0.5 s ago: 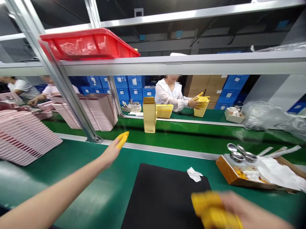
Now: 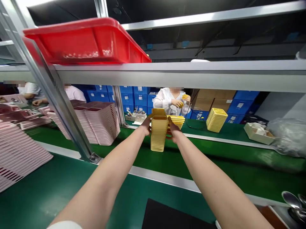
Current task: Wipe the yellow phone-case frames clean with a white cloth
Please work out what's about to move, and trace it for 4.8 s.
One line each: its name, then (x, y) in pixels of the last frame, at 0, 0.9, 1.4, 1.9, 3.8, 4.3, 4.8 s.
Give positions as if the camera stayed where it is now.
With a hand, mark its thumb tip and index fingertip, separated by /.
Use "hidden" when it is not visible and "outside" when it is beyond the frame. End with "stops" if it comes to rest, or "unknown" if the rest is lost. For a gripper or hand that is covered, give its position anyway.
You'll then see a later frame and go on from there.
stack of yellow phone cases: (159, 130) (178, 177) outside outside outside hidden outside
right hand: (168, 120)/(165, 125) (194, 171)/(184, 159) outside outside unknown

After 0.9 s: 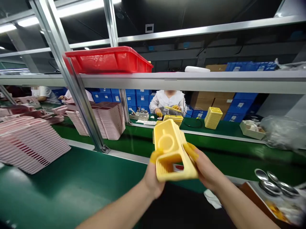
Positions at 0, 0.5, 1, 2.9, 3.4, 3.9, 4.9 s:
stack of yellow phone cases: (172, 151) outside outside outside outside outside (184, 179)
left hand: (162, 149)/(174, 147) outside/(172, 222) outside/(174, 217) outside outside outside/(171, 212) (171, 160)/(180, 168)
right hand: (183, 147)/(178, 143) outside/(202, 224) outside outside unknown

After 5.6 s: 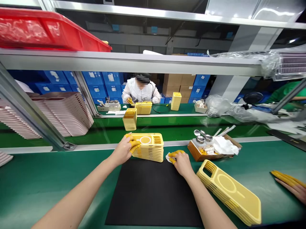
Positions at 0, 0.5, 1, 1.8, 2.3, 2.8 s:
single yellow phone case with clear back: (145, 139) (152, 197) (156, 205) (154, 206) (153, 206) (156, 195)
small white cloth: (170, 158) (206, 136) (199, 138) (149, 213) (154, 195) (184, 177)
left hand: (139, 147)/(142, 145) (143, 215)/(142, 190) outside/(141, 190) outside/(138, 190) outside/(140, 190) (142, 213)/(143, 195)
right hand: (173, 157)/(171, 156) (208, 138)/(208, 137) (204, 139)/(205, 142) (154, 212)/(150, 218) (154, 199)/(148, 200) (186, 181)/(183, 175)

